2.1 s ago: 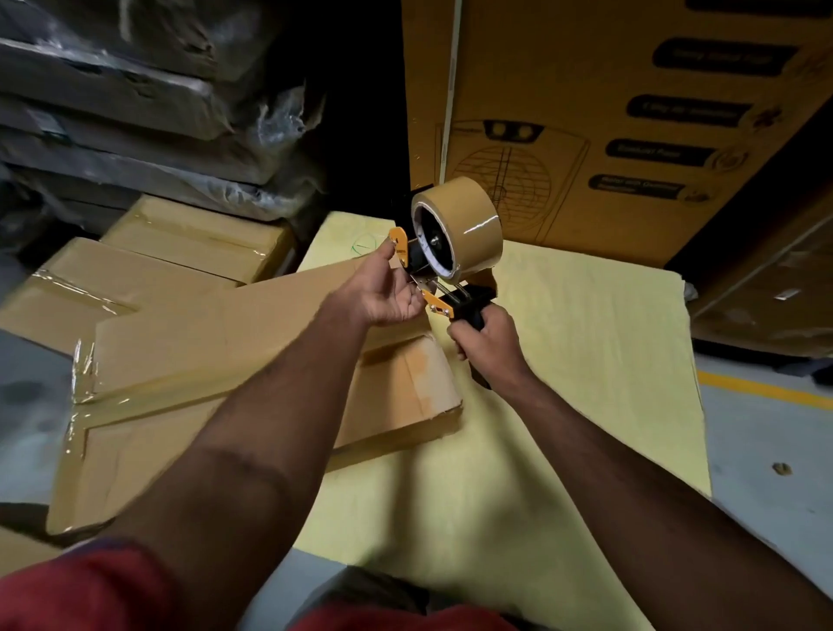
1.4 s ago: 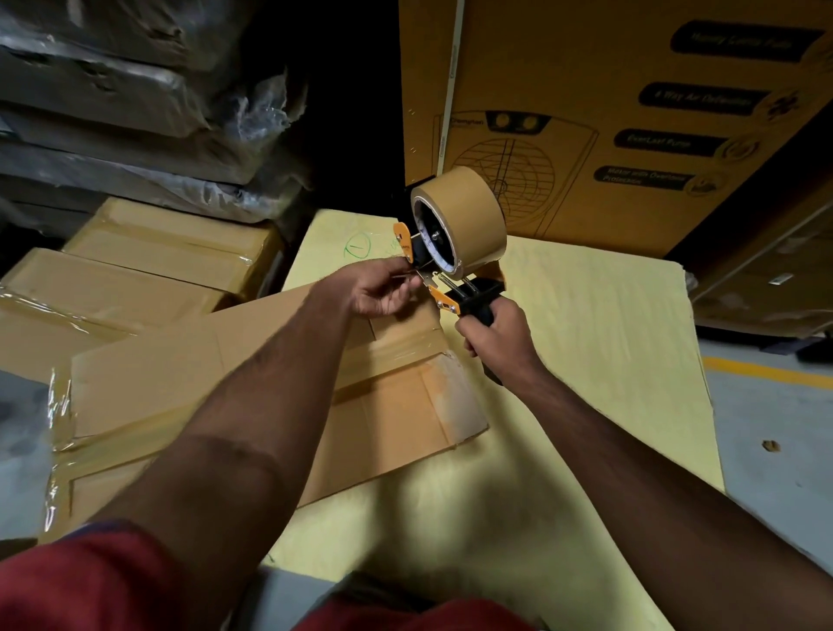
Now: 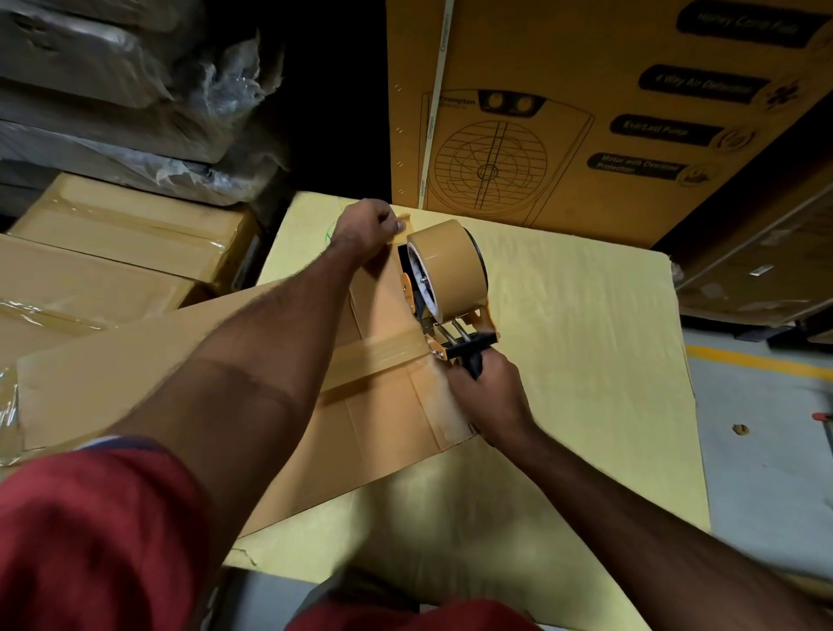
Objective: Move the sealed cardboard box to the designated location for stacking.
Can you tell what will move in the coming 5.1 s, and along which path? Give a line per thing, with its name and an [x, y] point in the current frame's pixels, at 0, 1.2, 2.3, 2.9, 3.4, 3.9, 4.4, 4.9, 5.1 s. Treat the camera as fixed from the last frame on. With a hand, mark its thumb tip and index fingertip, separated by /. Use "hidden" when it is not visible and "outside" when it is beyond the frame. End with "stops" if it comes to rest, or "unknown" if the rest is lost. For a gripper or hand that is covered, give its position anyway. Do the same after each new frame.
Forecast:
orange tape dispenser with brown tape roll: [448, 297] [472, 345] [518, 453] [523, 511] [515, 498] [497, 470] [487, 472] [482, 476] [492, 480]
cardboard box with glossy brown tape: [286, 390] [247, 415] [263, 492] [294, 529] [302, 513] [307, 461] [314, 458] [298, 456] [290, 461]
left hand: [401, 223]/[390, 234] [411, 260]/[371, 252] [449, 402]/[421, 329] [476, 405]/[465, 356] [466, 474]/[477, 411] [453, 436]/[466, 387] [456, 440]/[467, 390] [449, 438]/[461, 384] [449, 438]/[458, 383]
right hand: [450, 362]/[471, 380] [467, 411]/[484, 432] [529, 543]/[539, 544] [537, 587]/[553, 602] [523, 562]/[526, 555] [508, 525]/[509, 509] [492, 521]/[495, 506] [474, 536]/[478, 541] [492, 541]/[496, 551]

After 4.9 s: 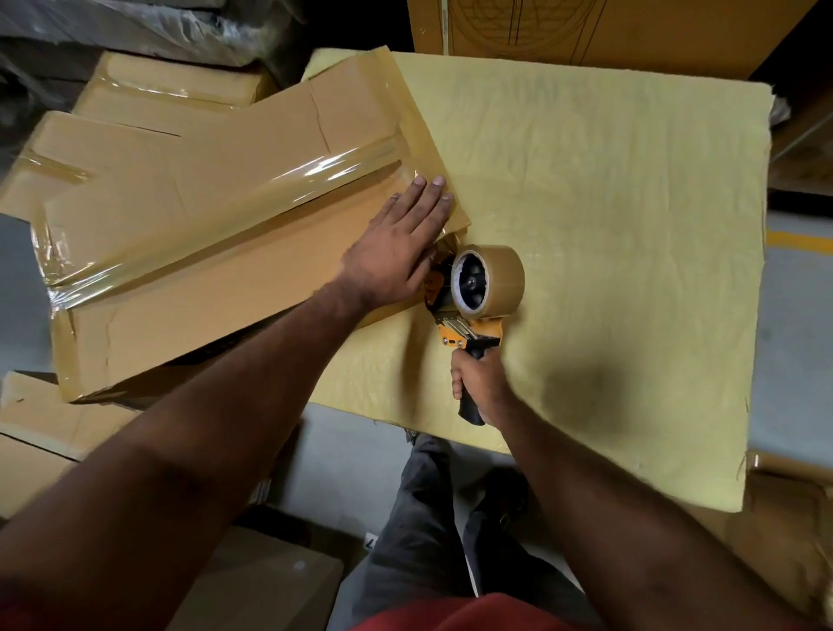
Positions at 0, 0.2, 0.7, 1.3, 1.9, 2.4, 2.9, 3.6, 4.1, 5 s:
orange tape dispenser with brown tape roll: [472, 310] [485, 316] [582, 343] [614, 339] stops
cardboard box with glossy brown tape: [247, 224] [241, 229] [256, 251] [256, 251] [229, 222] [229, 223] [215, 221] [198, 200] [210, 194] [225, 200]
left hand: [427, 253]/[442, 198] [426, 252]/[440, 197] [525, 406]/[543, 364] [489, 325]/[507, 278] [451, 236]/[402, 170] [448, 239]/[399, 168] [410, 201]/[378, 154] [376, 125]/[354, 94] [356, 72]/[358, 32] [374, 58]/[379, 71]
right hand: [462, 365]/[463, 367] [481, 374]/[482, 380] [586, 419]/[606, 404] [542, 355]/[543, 334] [487, 250]/[441, 257] [472, 213]/[491, 193] [416, 171]/[419, 178] [368, 75]/[397, 53] [376, 74]/[387, 93] [381, 92]/[385, 73]

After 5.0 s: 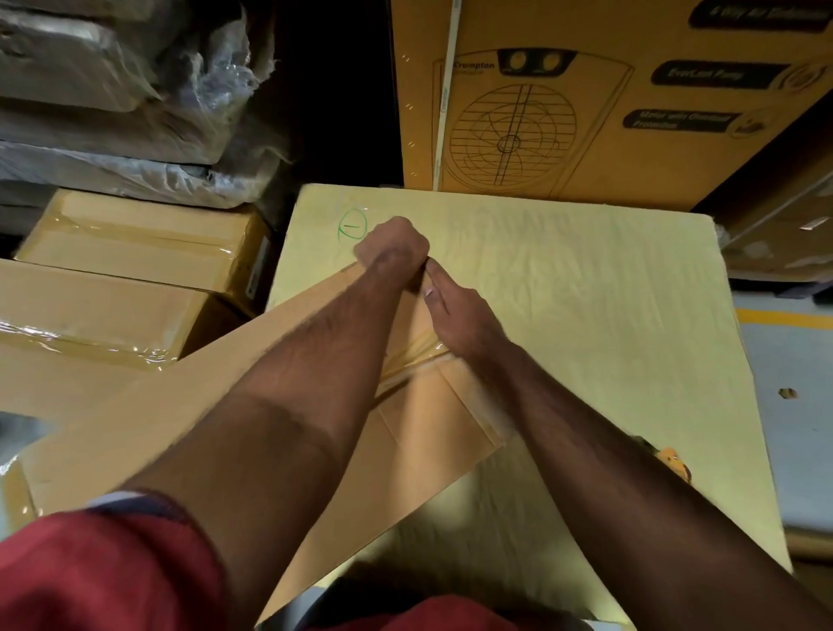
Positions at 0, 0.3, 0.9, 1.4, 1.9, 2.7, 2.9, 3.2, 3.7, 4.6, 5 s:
cardboard box with glossy brown tape: [280, 429] [271, 448] [266, 483] [296, 483] [290, 493] [259, 461] [267, 454] [287, 464] [277, 477] [342, 428] [263, 460]
left hand: [408, 240]/[409, 246] [424, 261]/[421, 238] [439, 343]/[424, 302] [455, 359]/[419, 318] [444, 381]/[417, 340] [332, 406]/[298, 367] [285, 455]/[244, 415] [167, 592]/[69, 603] outside [246, 498]/[226, 491] [14, 602]/[44, 561]
right hand: [430, 285]/[426, 260] [440, 310]/[446, 276] [472, 383]/[489, 341] [527, 436]/[512, 425] [515, 449]/[521, 393] [461, 361]/[466, 349] [457, 369]/[469, 325] [298, 591]/[282, 513] [358, 490]/[343, 465] [442, 452]/[488, 427] [379, 387]/[393, 348]

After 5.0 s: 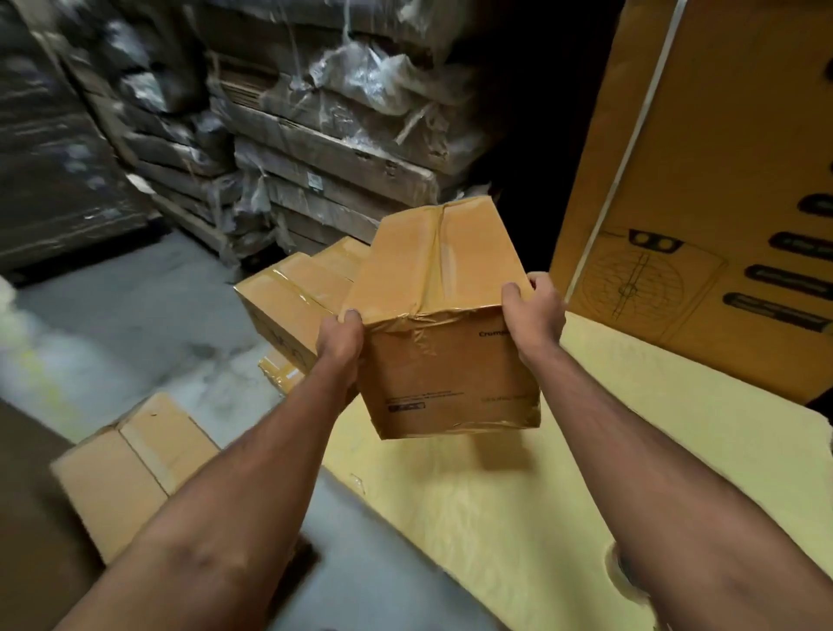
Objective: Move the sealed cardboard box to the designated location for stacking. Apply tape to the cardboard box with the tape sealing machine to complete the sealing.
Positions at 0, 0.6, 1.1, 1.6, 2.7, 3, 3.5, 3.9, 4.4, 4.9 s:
cardboard box with glossy brown tape: [445, 312] [303, 203] [255, 155] [295, 177] [267, 180] [180, 583] stops
cardboard ceiling fan box with pale seam: [137, 471] [137, 471] [137, 471] [137, 471] [137, 471] [137, 471] [137, 471] [159, 483] [161, 490] [165, 466]
left hand: [350, 310]/[347, 317] [236, 252]/[240, 256] [267, 251]/[266, 257] [312, 259]/[297, 262] [303, 264]/[285, 272] [271, 335]/[278, 346] [139, 510]/[138, 526] [153, 569]/[114, 608] [158, 581]/[138, 621] [79, 530]/[79, 528]
right hand: [512, 282]/[521, 280] [401, 226]/[407, 226] [367, 229]/[378, 223] [379, 243]/[389, 237] [350, 265]/[358, 248] [314, 319]/[313, 306] [223, 473]/[227, 457] [224, 502]/[241, 469] [221, 509]/[242, 483] [206, 450]/[222, 433]

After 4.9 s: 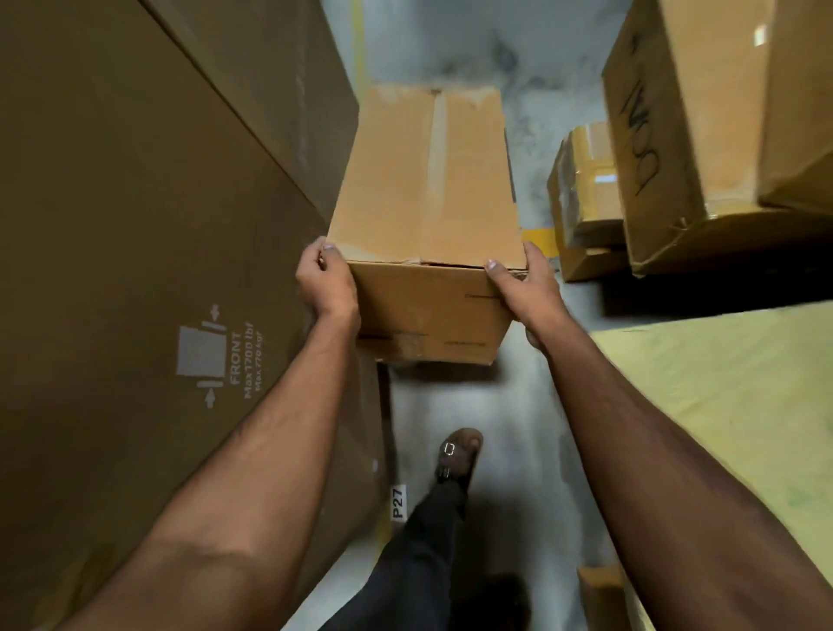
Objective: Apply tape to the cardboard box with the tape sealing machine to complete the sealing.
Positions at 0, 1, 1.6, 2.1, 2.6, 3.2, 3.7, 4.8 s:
cardboard ceiling fan box with pale seam: [427, 221] outside outside outside outside outside outside outside

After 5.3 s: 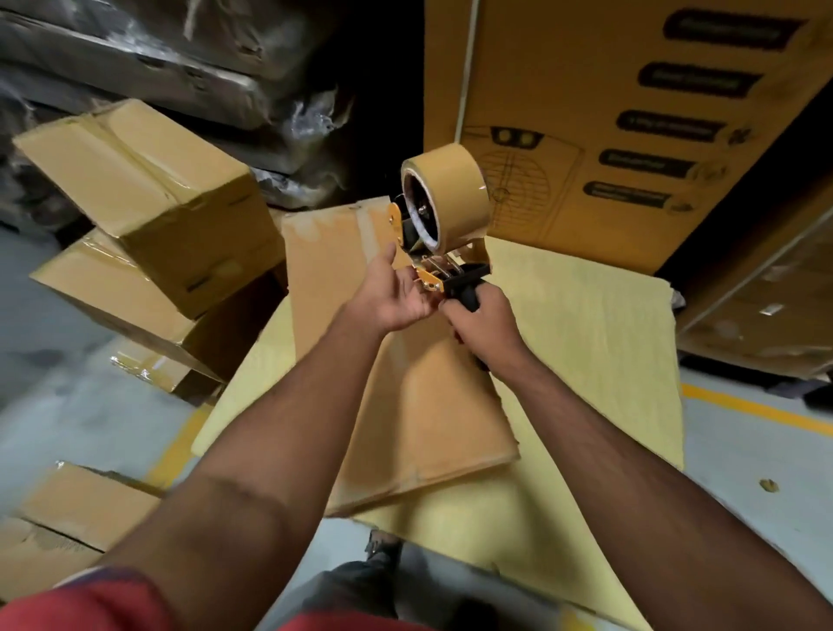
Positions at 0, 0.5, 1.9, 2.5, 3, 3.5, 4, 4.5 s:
orange tape dispenser with brown tape roll: [442, 228] [334, 141] [325, 124] [336, 167] [336, 172] [336, 169] [339, 175] [348, 167]
left hand: [401, 241]/[452, 261] [357, 207]/[381, 216] [347, 192]/[354, 191] [346, 179]/[344, 192] [351, 193]/[347, 207] [356, 187]/[353, 197] [357, 204]/[353, 204] [358, 182]/[354, 179]
right hand: [442, 302]/[455, 315] [384, 250]/[385, 258] [377, 224]/[382, 232] [380, 268]/[383, 272] [379, 272]/[385, 274] [376, 268]/[381, 271] [378, 271]/[385, 276] [383, 268]/[390, 270]

